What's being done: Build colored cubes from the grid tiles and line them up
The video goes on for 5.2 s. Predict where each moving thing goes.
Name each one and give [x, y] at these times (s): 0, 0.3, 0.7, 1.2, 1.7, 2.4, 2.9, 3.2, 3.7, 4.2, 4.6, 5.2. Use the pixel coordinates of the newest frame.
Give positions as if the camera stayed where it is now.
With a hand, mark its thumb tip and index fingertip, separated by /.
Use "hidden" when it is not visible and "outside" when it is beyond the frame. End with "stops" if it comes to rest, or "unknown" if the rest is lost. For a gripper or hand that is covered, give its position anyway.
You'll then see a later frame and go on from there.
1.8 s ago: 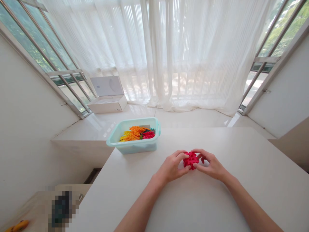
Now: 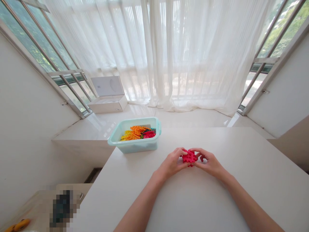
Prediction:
red grid tile: hidden hidden hidden hidden hidden hidden hidden hidden hidden hidden [150, 132] [192, 148]
left hand: [191, 165]/[188, 157] [190, 165]/[189, 156] [189, 164]/[190, 157] [190, 165]/[190, 157] [190, 165]/[190, 157] [191, 165]/[190, 158] [191, 165]/[191, 159] [191, 165]/[190, 158] [191, 167]/[191, 154] [154, 128]/[154, 129] [148, 130]/[145, 134] [185, 158]/[189, 155]
right hand: [194, 162]/[190, 152] [193, 161]/[190, 151] [196, 160]/[190, 150] [195, 160]/[191, 151] [196, 162]/[191, 151] [195, 162]/[191, 151] [194, 162]/[191, 152] [194, 159]/[191, 151] [193, 157]/[189, 153] [207, 145]/[200, 143] [207, 145]/[200, 144] [199, 155]/[195, 145]

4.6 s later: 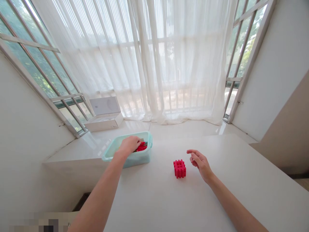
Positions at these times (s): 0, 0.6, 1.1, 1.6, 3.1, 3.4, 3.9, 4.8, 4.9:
red grid tile: [142, 146] [178, 157] [180, 164] stops
left hand: [140, 144]/[137, 148] [173, 167]/[176, 164] [177, 172]/[177, 169] [178, 173]/[178, 168] [178, 174]/[178, 171] [178, 174]/[178, 171] [179, 174]/[178, 170] [178, 170]/[179, 165] [178, 171]/[179, 165]
right hand: [191, 153]/[187, 154] [184, 164]/[182, 155] [184, 165]/[183, 155] [185, 167]/[183, 162] [184, 172]/[182, 165] stops

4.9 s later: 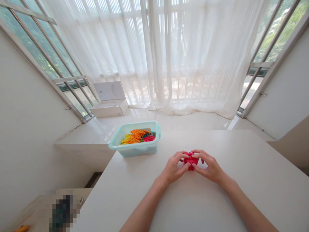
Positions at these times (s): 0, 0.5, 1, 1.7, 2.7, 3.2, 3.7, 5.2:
left hand: [189, 165]/[191, 159] [189, 163]/[190, 155] [189, 166]/[191, 158] [190, 167]/[190, 161] [188, 165]/[187, 153] [154, 133]/[154, 134] unknown
right hand: [195, 165]/[192, 160] [194, 160]/[191, 156] [195, 162]/[192, 158] [194, 165]/[192, 159] [198, 159]/[196, 148] [203, 152]/[200, 146] [203, 151]/[200, 147] [197, 162]/[195, 152]

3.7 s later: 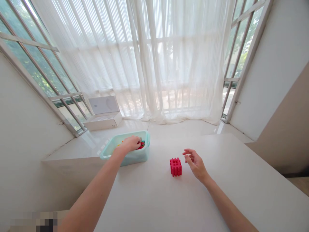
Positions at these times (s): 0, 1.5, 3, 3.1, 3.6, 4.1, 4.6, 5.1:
right hand: [186, 155]/[184, 151] [180, 165]/[179, 156] [180, 168]/[179, 162] [180, 168]/[179, 162] [180, 168]/[177, 163] [183, 163]/[180, 158] [185, 157]/[183, 159] [185, 158]/[183, 161]

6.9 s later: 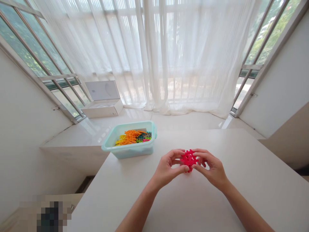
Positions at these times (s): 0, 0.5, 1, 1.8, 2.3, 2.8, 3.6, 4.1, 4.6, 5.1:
left hand: [189, 168]/[186, 156] [182, 159]/[183, 152] [186, 166]/[187, 160] [187, 168]/[189, 160] [188, 169]/[188, 161] [187, 167]/[187, 162] [153, 136]/[155, 136] [148, 138]/[143, 144] [147, 138]/[144, 136] [180, 139]/[176, 137]
right hand: [193, 165]/[192, 157] [192, 164]/[190, 151] [192, 165]/[188, 155] [193, 165]/[190, 157] [193, 165]/[190, 158] [193, 164]/[190, 158] [197, 157]/[194, 153] [196, 157]/[193, 157] [196, 156]/[193, 157] [200, 156]/[196, 153]

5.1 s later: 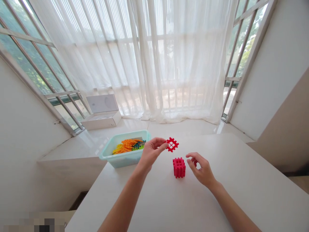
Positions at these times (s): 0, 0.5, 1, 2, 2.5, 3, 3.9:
red grid tile: [171, 144] [180, 161] [180, 166] [179, 164] [179, 164] stops
left hand: [169, 145]/[167, 144] [175, 158]/[176, 159] [176, 159]/[178, 159] [178, 171]/[180, 165] [178, 171]/[178, 167] [180, 171]/[179, 166] [147, 145]/[141, 155]
right hand: [190, 161]/[187, 158] [185, 168]/[185, 154] [184, 172]/[181, 159] [185, 168]/[181, 161] [184, 169]/[181, 161] [185, 167]/[181, 160] [189, 159]/[186, 155]

